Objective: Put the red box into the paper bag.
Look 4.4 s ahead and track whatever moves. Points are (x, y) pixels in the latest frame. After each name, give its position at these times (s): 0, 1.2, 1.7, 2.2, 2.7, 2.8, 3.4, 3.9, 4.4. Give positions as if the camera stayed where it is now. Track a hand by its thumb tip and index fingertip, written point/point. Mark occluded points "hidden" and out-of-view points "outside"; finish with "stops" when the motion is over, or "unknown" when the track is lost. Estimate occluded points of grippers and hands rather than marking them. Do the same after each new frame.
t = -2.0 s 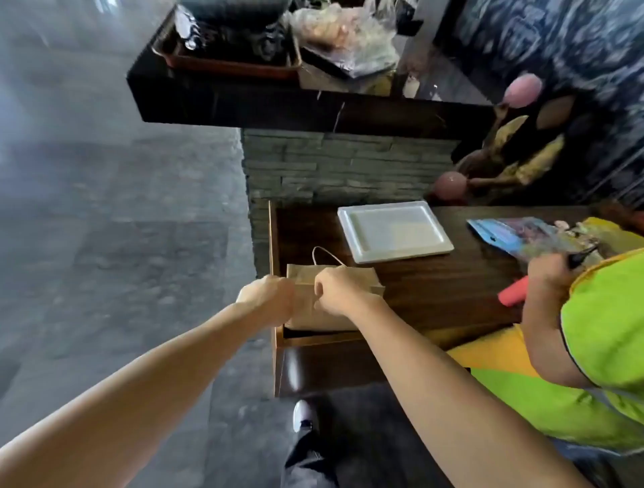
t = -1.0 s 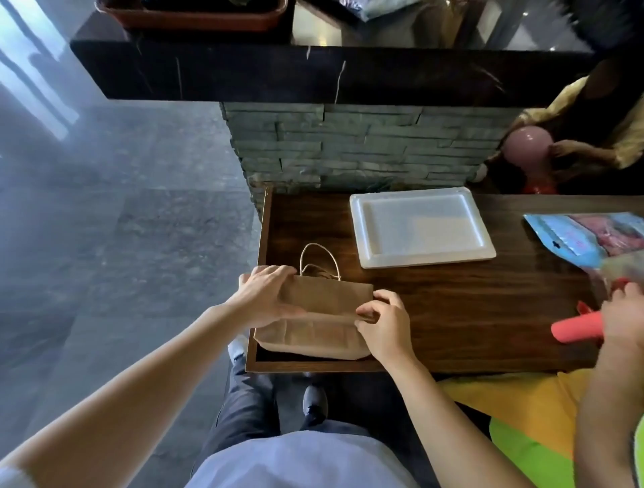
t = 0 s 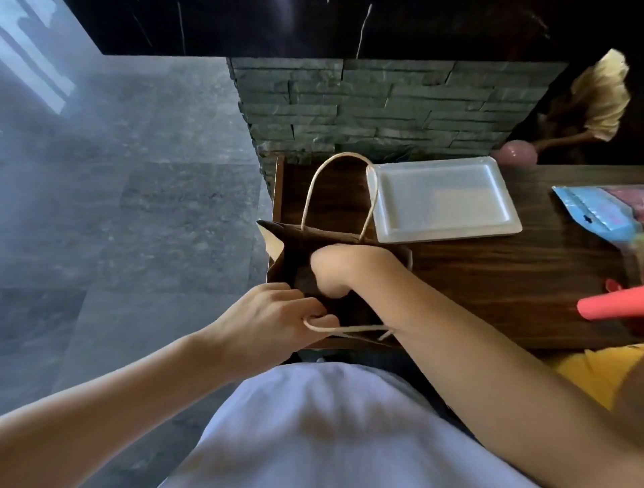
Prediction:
brown paper bag with handles: (327, 287) (347, 278) (344, 294) (341, 282) stops
red box with barcode: hidden (319, 280) (311, 316) (320, 299) (331, 280) (317, 281) (317, 271) (324, 276) (316, 288)
small round white container: hidden (325, 255) (342, 264) (350, 270) hidden hidden hidden hidden hidden
left hand: (308, 318)/(322, 323) (329, 320)/(320, 328) (317, 354)/(309, 363) (328, 314)/(318, 301) (319, 297)/(315, 284) (308, 284)/(310, 269) (297, 288)/(297, 247) (316, 268)/(336, 240) (359, 331)/(315, 335)
right hand: (320, 279)/(316, 268) (324, 265)/(325, 255) (334, 276)/(337, 261) (344, 283)/(355, 270) (355, 285)/(356, 281) (349, 282)/(349, 279) (332, 303)/(336, 295) (325, 283)/(332, 253) (330, 296)/(328, 294)

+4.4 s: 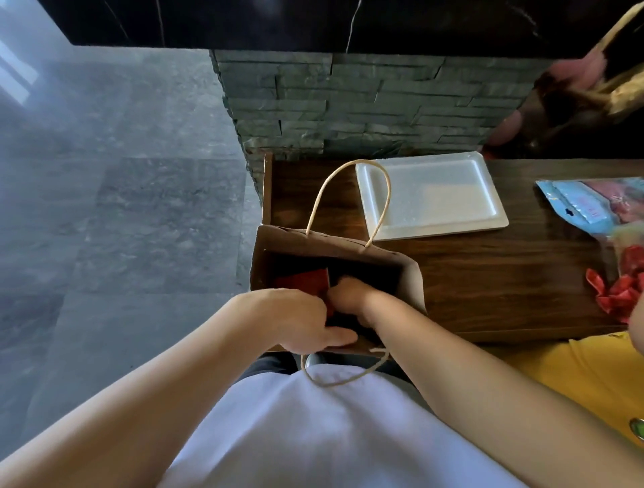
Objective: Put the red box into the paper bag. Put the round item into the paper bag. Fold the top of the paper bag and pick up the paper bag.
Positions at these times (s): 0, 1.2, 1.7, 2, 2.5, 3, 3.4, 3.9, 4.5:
brown paper bag with handles: (337, 289) hidden hidden hidden (344, 285) (338, 283) (350, 280) (343, 297) (337, 296)

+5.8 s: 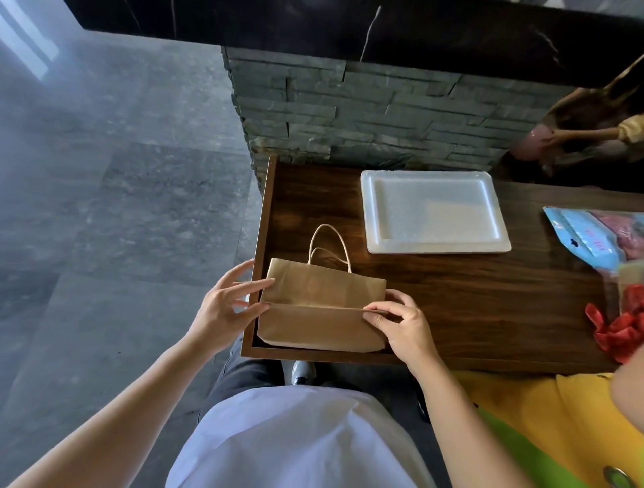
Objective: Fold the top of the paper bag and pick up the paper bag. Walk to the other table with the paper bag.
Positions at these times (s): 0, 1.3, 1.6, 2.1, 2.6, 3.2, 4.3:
brown paper bag with handles: (322, 307) (216, 314) outside hidden hidden hidden hidden
left hand: (270, 305)/(274, 284) (145, 318)/(168, 300) outside unknown
right hand: (363, 313)/(363, 307) (296, 274)/(283, 273) outside unknown

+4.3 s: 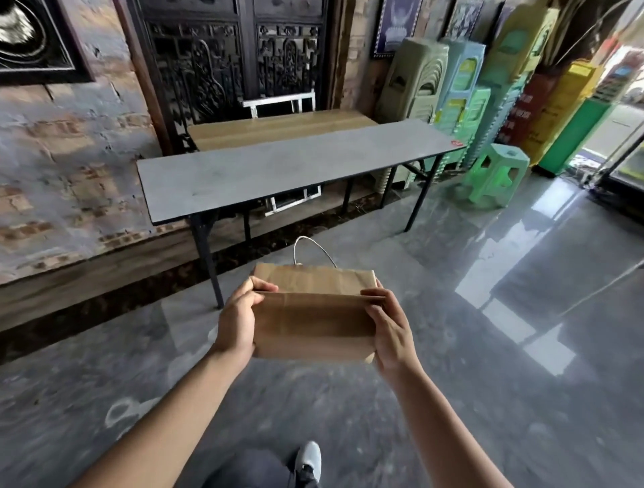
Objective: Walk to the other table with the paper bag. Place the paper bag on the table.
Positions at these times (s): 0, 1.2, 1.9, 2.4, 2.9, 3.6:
brown paper bag with handles: (314, 314) (329, 128) (331, 109) (335, 102) (329, 108) (326, 131)
left hand: (263, 297)/(276, 295) (305, 120)/(311, 119) (312, 105)/(315, 103) (318, 97)/(320, 97) (313, 104)/(315, 104) (309, 136)/(313, 132)
right hand: (364, 307)/(356, 302) (353, 126)/(346, 122) (348, 108)/(342, 102) (348, 100)/(342, 96) (341, 107)/(336, 103) (338, 130)/(336, 126)

